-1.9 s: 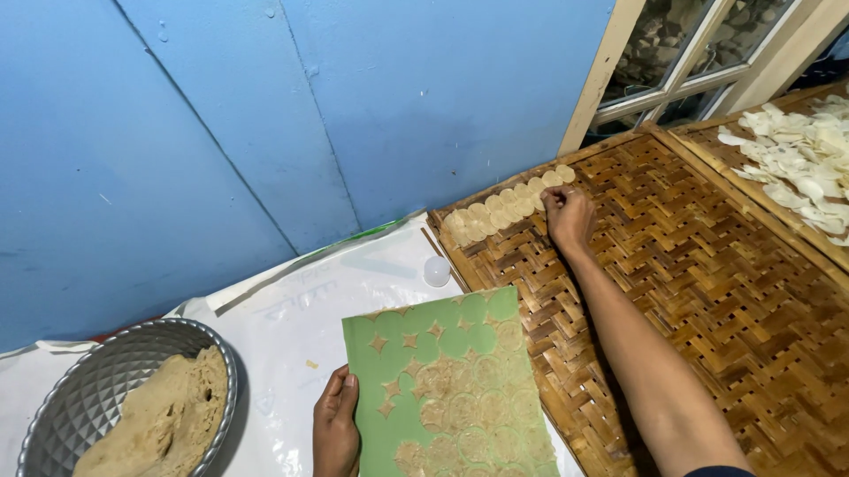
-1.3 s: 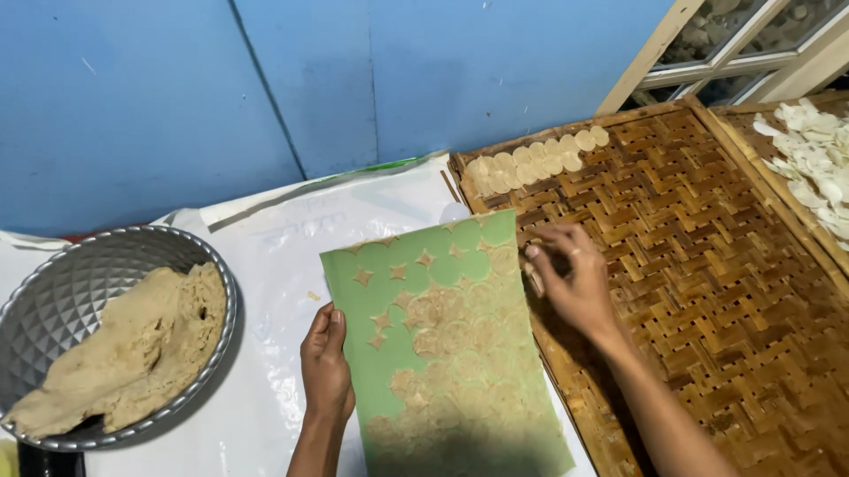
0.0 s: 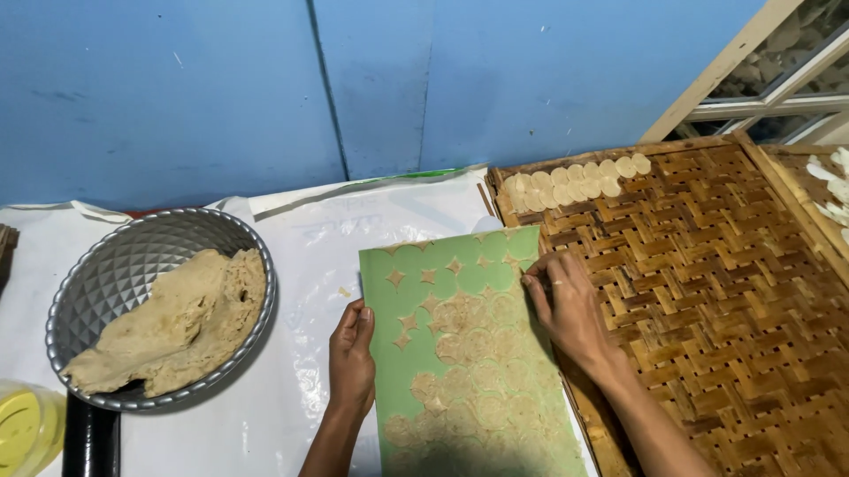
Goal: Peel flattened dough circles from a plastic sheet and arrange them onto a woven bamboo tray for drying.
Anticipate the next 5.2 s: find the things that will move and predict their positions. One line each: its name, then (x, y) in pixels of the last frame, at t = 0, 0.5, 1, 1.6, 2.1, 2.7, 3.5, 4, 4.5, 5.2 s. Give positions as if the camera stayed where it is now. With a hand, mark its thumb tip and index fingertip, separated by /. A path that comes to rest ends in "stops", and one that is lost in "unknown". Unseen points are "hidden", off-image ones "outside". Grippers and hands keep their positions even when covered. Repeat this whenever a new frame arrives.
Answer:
green plastic sheet: (467, 360) (465, 353) (460, 337) (459, 330) (452, 304) (468, 358) (471, 360) stops
flat dough circle: (527, 276) (530, 281) (606, 216) (628, 174) stops
right hand: (530, 280)/(535, 279) (542, 278)/(539, 270) (617, 215)/(615, 208) (632, 174)/(633, 169) (442, 378)/(432, 348) (487, 364)/(478, 318) (549, 313)/(547, 297) (542, 310)/(542, 303) (541, 311)/(548, 294) (539, 305)/(542, 305)

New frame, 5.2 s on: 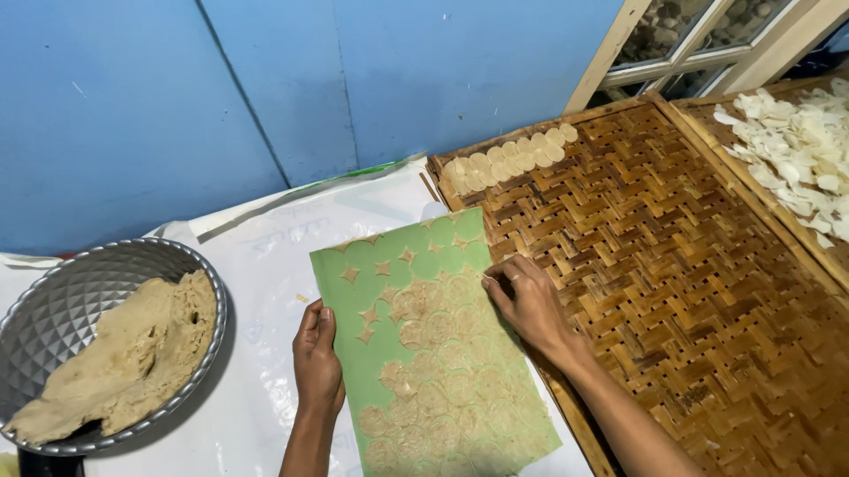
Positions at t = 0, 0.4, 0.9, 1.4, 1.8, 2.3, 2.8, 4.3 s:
green plastic sheet: (427, 350) (429, 346) (422, 347) (413, 325) (404, 325) (419, 327) (425, 342) (422, 327)
flat dough circle: (487, 281) (489, 285) (506, 264) (553, 181) (562, 149) stops
left hand: (326, 312)/(343, 298) (328, 314)/(342, 301) (322, 318)/(335, 303) (318, 320)/(328, 307) (308, 331)/(318, 317) (322, 316)/(335, 303) stops
right hand: (487, 282)/(491, 282) (493, 293)/(490, 287) (517, 268)/(513, 258) (560, 177)/(559, 173) (568, 145)/(568, 140) (576, 151)/(584, 133) (476, 290)/(467, 279) (462, 294)/(457, 293)

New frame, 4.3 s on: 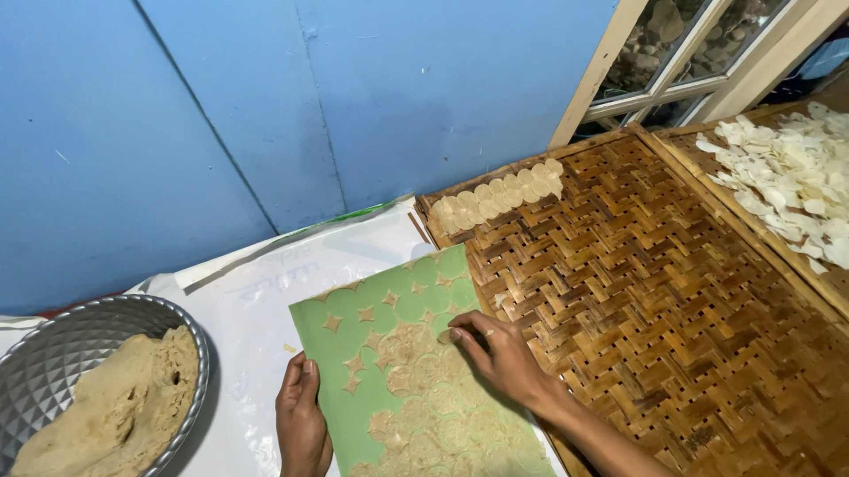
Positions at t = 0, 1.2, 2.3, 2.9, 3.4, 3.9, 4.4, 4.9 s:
green plastic sheet: (415, 371) (408, 359) (413, 354) (418, 376) (426, 387) (427, 388) (428, 385) (418, 367)
flat dough circle: (450, 333) (558, 188) (566, 158) stops
flat dough circle: hidden hidden hidden (422, 329) (423, 333) (419, 337) (463, 298) (553, 200)
right hand: (455, 336)/(449, 335) (571, 188)/(568, 181) (575, 162)/(579, 155) (476, 280)/(471, 275) (437, 342)/(422, 321) (433, 345)/(434, 349) (481, 298)/(471, 290) (565, 197)/(562, 194)

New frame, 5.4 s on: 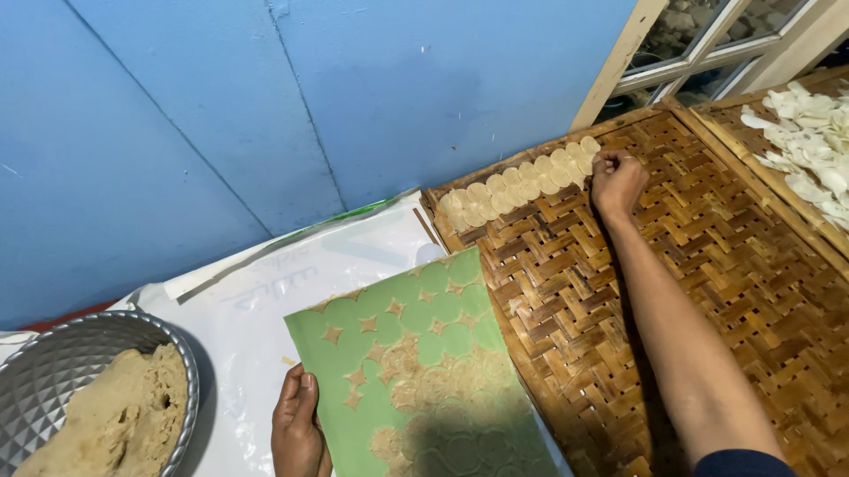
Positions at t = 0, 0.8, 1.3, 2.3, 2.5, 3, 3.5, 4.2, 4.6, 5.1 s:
green plastic sheet: (417, 376) (426, 409) (427, 416) (427, 419) (427, 416) (421, 393) (407, 366) (406, 376) (404, 397) (408, 399)
flat dough circle: (431, 380) (435, 385) (439, 391) (437, 396) (446, 364) (562, 232) (601, 156) (600, 164) stops
flat dough circle: hidden hidden (398, 367) (396, 371) (397, 370) (395, 365) (391, 362) (378, 342) (366, 344) (381, 339)
flat dough circle: hidden hidden (406, 404) (405, 406) (406, 405) (404, 400) (399, 395) (390, 374) (379, 374) (382, 378)
left hand: (309, 381)/(324, 364) (310, 381)/(326, 364) (313, 383)/(329, 364) (311, 387)/(329, 368) (312, 387)/(329, 367) (306, 384)/(321, 367) (304, 383)/(315, 368) (288, 367)/(302, 348) (284, 372)/(295, 354) (291, 369)/(303, 353)
right hand: (601, 167)/(601, 157) (479, 329)/(473, 321) (440, 395)/(439, 381) (445, 394)/(444, 384) (465, 371)/(458, 363) (571, 230)/(572, 225) (610, 158)/(611, 153) (586, 189)/(586, 179) (424, 367)/(417, 354) (391, 328)/(388, 315)

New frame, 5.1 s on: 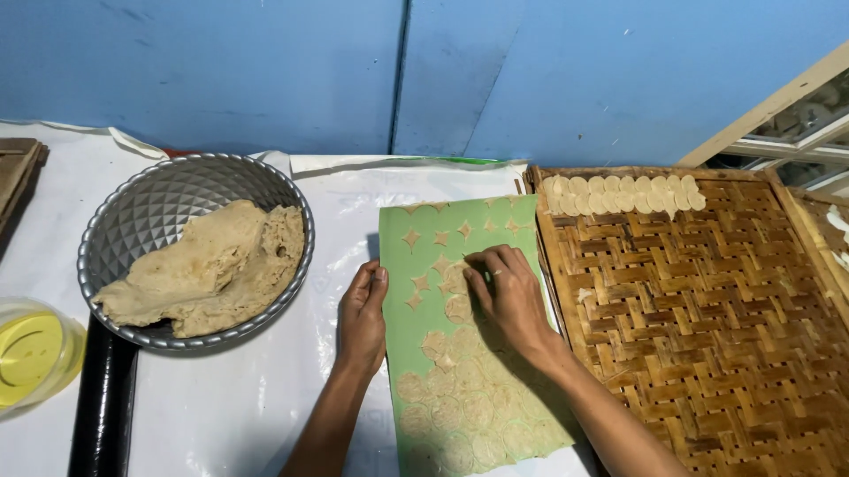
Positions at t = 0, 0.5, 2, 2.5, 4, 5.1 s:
flat dough circle: (456, 278) (460, 279) (463, 286) (461, 285) (568, 248) (561, 211)
right hand: (469, 272)/(470, 260) (474, 264)/(475, 258) (486, 282)/(491, 282) (474, 281)/(475, 276) (581, 246)/(577, 239) (569, 219)/(576, 202)

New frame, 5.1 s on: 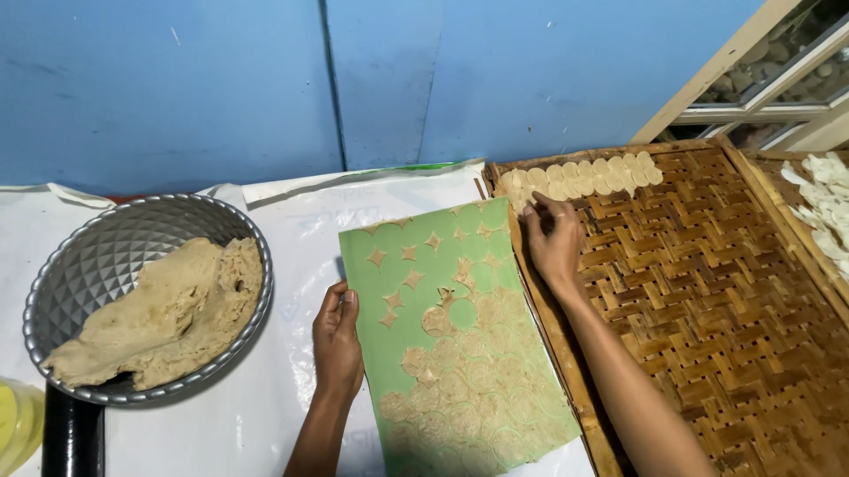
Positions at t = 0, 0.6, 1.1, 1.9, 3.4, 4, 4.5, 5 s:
flat dough circle: (436, 319) (437, 322) (444, 320) (445, 324) (548, 281) (541, 211) stops
right hand: (530, 212)/(534, 195) (438, 325)/(432, 317) (453, 306)/(450, 308) (439, 320)/(443, 315) (547, 279)/(540, 275) (545, 210)/(547, 206) (546, 215)/(550, 204) (437, 360)/(428, 345)

